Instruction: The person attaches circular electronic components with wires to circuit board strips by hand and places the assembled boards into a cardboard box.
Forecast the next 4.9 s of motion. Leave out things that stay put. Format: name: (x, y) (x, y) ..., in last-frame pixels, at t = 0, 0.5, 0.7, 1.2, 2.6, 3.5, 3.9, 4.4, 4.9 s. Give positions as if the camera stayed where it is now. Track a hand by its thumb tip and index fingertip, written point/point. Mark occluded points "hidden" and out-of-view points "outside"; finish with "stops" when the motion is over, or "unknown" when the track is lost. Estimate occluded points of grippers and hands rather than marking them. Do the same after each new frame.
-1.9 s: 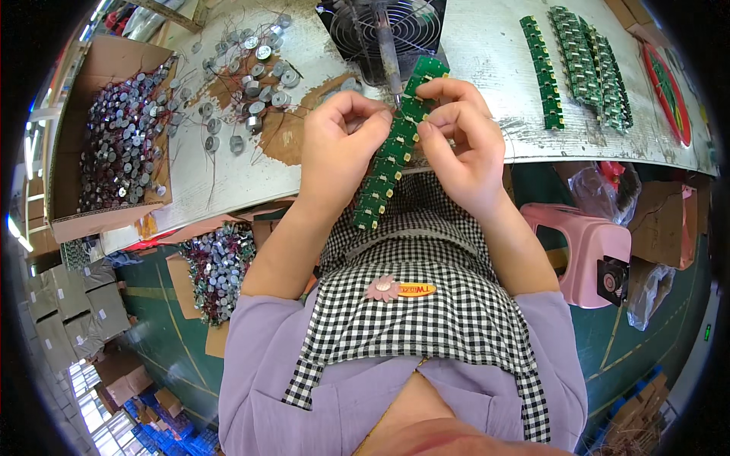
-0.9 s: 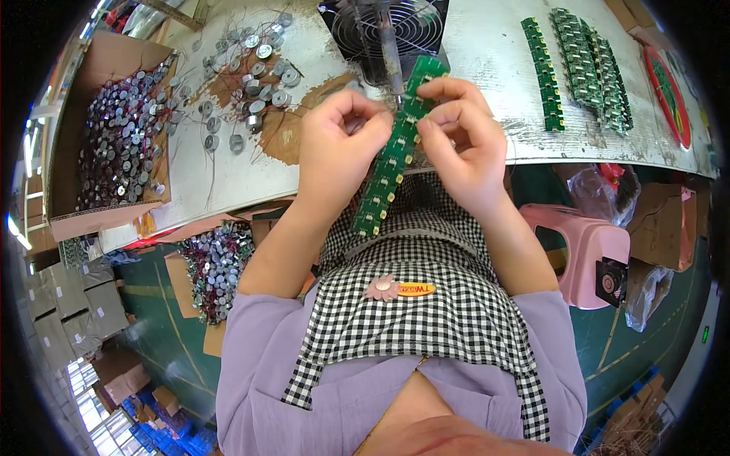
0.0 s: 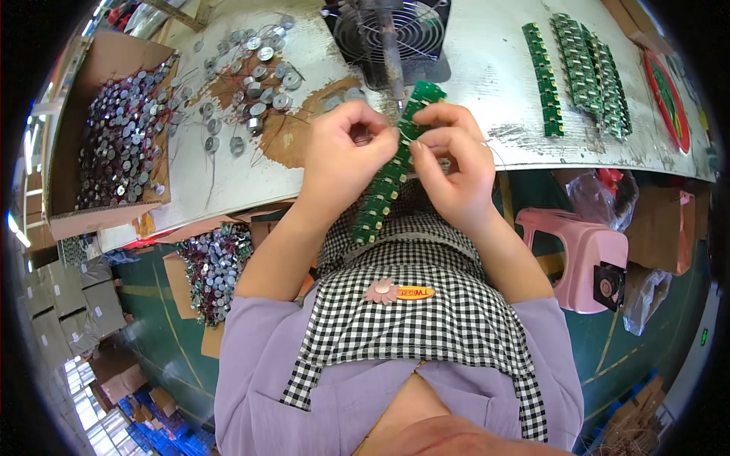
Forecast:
green circuit board strip: (396, 163) (397, 179) (393, 179) (399, 172) (393, 173) (392, 180) (398, 181) (398, 179) (391, 180)
thin solder wire: (408, 140) (413, 136) (415, 134) (419, 130) (421, 138) (429, 127) (432, 123) (422, 125) (419, 133)
round silver wired component: hidden hidden hidden (329, 185) (376, 97) (376, 102) hidden hidden hidden
round silver wired component: hidden hidden hidden hidden hidden hidden hidden (240, 126) (376, 100)
left hand: (394, 134)/(387, 134) (307, 98)/(301, 82) (283, 113)/(284, 101) (333, 116)/(343, 103) (395, 135)/(394, 135) (400, 135)/(393, 135) (265, 141)/(261, 134) (241, 103)/(222, 85) (363, 122)/(366, 119)
right hand: (415, 148)/(422, 145) (450, 121)/(450, 123) (447, 119)/(447, 121) (427, 136)/(431, 134) (426, 146)/(436, 145) (423, 142)/(430, 141) (439, 128)/(440, 129) (428, 135)/(433, 132) (427, 141)/(433, 144)

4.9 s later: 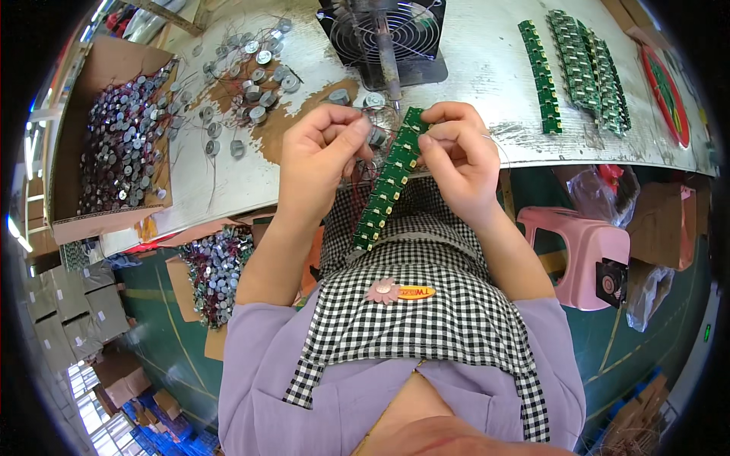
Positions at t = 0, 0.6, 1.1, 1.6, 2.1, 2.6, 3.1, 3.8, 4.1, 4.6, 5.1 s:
green circuit board strip: (390, 180) (384, 182) (382, 183) (382, 187) (382, 184) (386, 191) (370, 189) (287, 199) (300, 177) (299, 168) (279, 155)
thin solder wire: (417, 133) (415, 133) (408, 135) (418, 138) (420, 133) (422, 128) (460, 110) (296, 247) (299, 230) (303, 202) (307, 177)
left hand: (361, 123)/(364, 120) (394, 124)/(390, 124) (389, 125)/(385, 126) (392, 130)/(390, 130) (391, 119)/(386, 122) (376, 139)/(368, 127) (320, 220)/(319, 208) (266, 162)/(288, 149) (271, 157)/(285, 140) (273, 139)/(294, 128) (250, 140)/(268, 128)
right hand: (425, 141)/(431, 143) (420, 137)/(427, 137) (413, 141)/(419, 140) (421, 140)/(426, 139) (413, 128)/(421, 128) (417, 130)/(425, 127) (455, 118)/(461, 103) (274, 217)/(284, 209) (287, 147)/(298, 135) (291, 158)/(294, 148) (288, 152)/(291, 150)

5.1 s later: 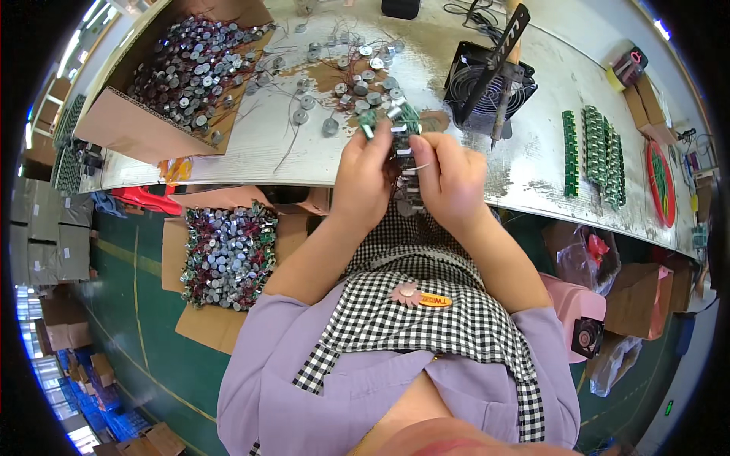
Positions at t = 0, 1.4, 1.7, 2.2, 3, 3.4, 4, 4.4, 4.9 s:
green circuit board strip: (400, 142) (382, 141) (403, 156) (259, 219) hidden hidden hidden hidden hidden
green circuit board strip: (571, 153) (571, 153) (571, 153) (571, 153) (572, 152) (536, 166) (512, 164) (504, 171) (545, 151)
thin solder wire: (421, 168) (415, 156) (431, 191) (416, 196) hidden hidden (490, 200) (493, 207) (510, 180)
left hand: (380, 120)/(393, 119) (393, 144)/(403, 132) (398, 151)/(415, 152) (252, 232)/(254, 225) (386, 222)/(395, 208) (515, 200)/(515, 212) (492, 209)/(483, 195) (465, 171)/(455, 164) (366, 71)/(365, 63)
right hand: (414, 142)/(416, 142) (413, 138)/(418, 134) (420, 170)/(421, 168) (411, 184)/(414, 179) (569, 189)/(583, 184) (522, 207)/(544, 199) (492, 237)/(506, 196) (501, 208)/(500, 203) (518, 184)/(521, 186)

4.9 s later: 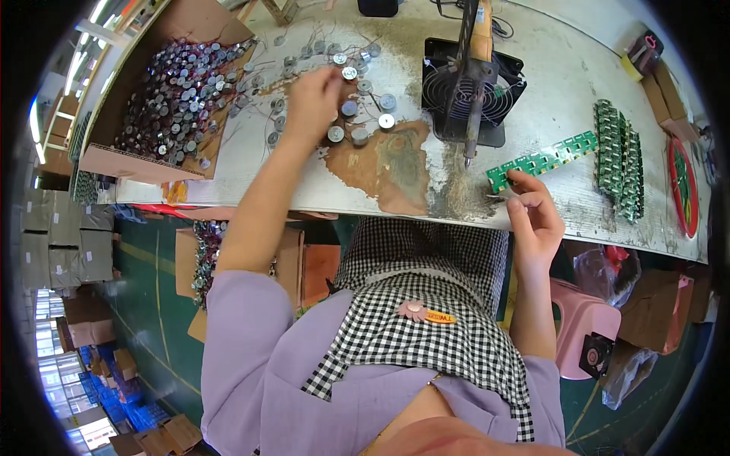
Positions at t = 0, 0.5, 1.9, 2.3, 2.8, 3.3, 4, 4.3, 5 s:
green circuit board strip: (545, 161) (548, 157) (552, 153) (543, 153) (529, 148) (533, 130) (522, 145) (525, 135) (513, 167)
thin solder wire: (502, 197) (514, 184) (509, 188) (501, 189) (486, 192) (479, 182) (475, 187) (475, 180) hidden
round silver wired component: hidden hidden (281, 46) (404, 227) (422, 224) (426, 222) (421, 224) (420, 215) (426, 134)
left hand: (341, 82)/(343, 73) (342, 66)/(339, 66) (268, 13)/(272, 16) (420, 182)/(417, 183) (453, 180)/(450, 177) (457, 168)/(453, 167) (453, 174)/(448, 172) (455, 169)/(449, 168) (373, 98)/(377, 80)
right hand: (511, 202)/(515, 203) (520, 189)/(522, 192) (514, 190)/(518, 193) (494, 199)/(501, 203) (487, 199)/(497, 205) (483, 188)/(493, 195) (478, 196)/(487, 202) (477, 188)/(488, 195) (505, 184)/(502, 191)

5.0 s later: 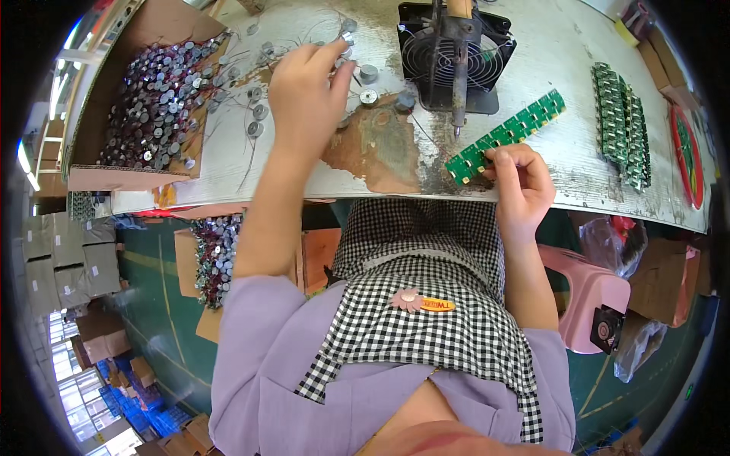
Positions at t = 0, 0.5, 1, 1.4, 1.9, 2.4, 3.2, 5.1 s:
green circuit board strip: (509, 135) (508, 123) (509, 120) (511, 120) (511, 108) (508, 126) (503, 131) (497, 131)
left hand: (350, 73)/(353, 55) (311, 34)/(304, 11) (423, 148)/(424, 146) (437, 155)/(433, 152) (445, 141)/(440, 141) (446, 153)/(443, 152) (448, 154)/(440, 152) (436, 157)/(433, 153)
right hand: (501, 152)/(499, 161) (483, 159)/(490, 165) (472, 168)/(480, 169) (474, 168)/(483, 171) (473, 158)/(483, 162) (475, 173)/(484, 177) (478, 162)/(487, 165) (475, 167)/(482, 168)

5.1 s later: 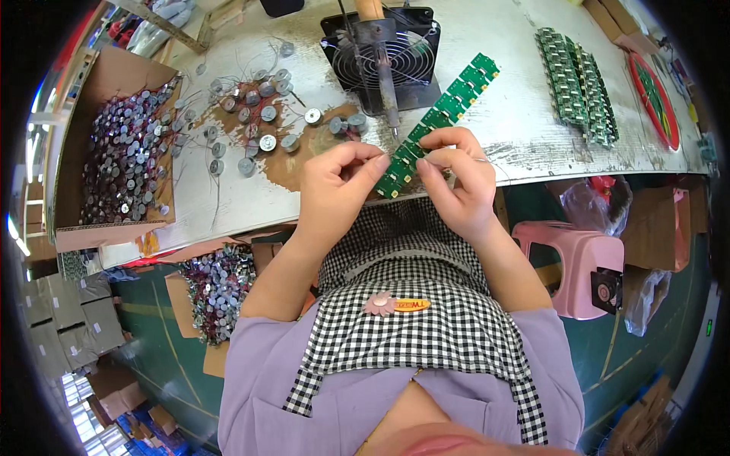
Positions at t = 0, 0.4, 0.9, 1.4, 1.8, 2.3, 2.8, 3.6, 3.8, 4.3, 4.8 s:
green circuit board strip: (439, 122) (437, 114) (436, 120) (431, 109) (438, 138) (436, 131) (435, 127) (421, 128) (418, 120) (418, 133) (416, 131)
thin solder wire: (414, 158) (412, 157) (413, 168) (404, 150) (421, 145) (440, 139) (439, 140) (413, 157) (406, 147) (412, 161) (404, 159)
round silver wired component: hidden hidden hidden hidden hidden hidden (264, 99) (372, 126) (370, 123) (372, 129) (372, 129)
left hand: (384, 161)/(381, 157) (387, 152)/(381, 150) (389, 158)/(382, 157) (386, 144)/(380, 143) (397, 163)/(390, 160) (276, 55)/(269, 53) (261, 81)/(262, 83) (386, 153)/(382, 153) (386, 142)/(382, 143) (389, 156)/(385, 155) (389, 157)/(383, 156)
right hand: (424, 162)/(431, 162) (419, 159)/(427, 159) (420, 171)/(428, 167) (412, 158)/(419, 157) (439, 153)/(444, 153) (445, 144)/(448, 147) (444, 148)/(445, 146) (418, 164)/(428, 159) (413, 155)/(423, 149) (419, 165)/(425, 162) (411, 165)/(419, 160)

